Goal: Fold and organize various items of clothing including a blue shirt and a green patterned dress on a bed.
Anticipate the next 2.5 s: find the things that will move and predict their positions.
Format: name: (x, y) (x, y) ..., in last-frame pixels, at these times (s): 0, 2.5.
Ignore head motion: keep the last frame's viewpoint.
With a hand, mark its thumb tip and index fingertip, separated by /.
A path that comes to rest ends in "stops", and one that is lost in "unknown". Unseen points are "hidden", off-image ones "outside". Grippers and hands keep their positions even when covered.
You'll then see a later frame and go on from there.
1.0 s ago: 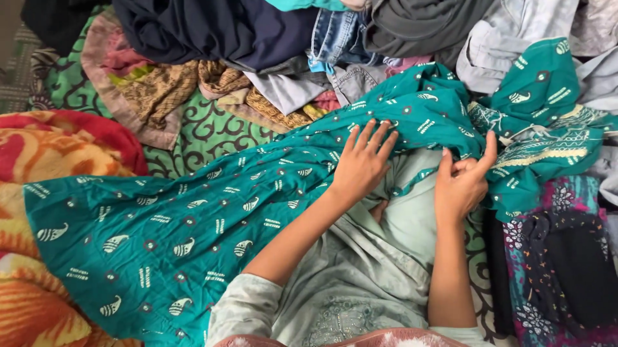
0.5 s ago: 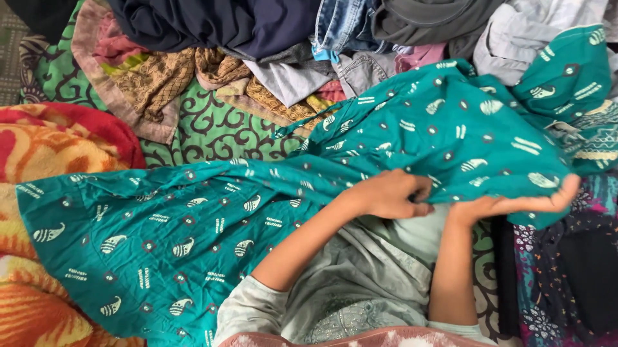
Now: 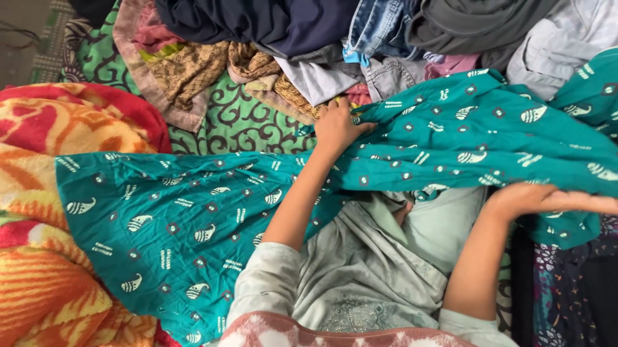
green patterned dress: (348, 169) (355, 211)
left hand: (372, 123)/(345, 106) (462, 177)/(435, 163)
right hand: (572, 169)/outside outside

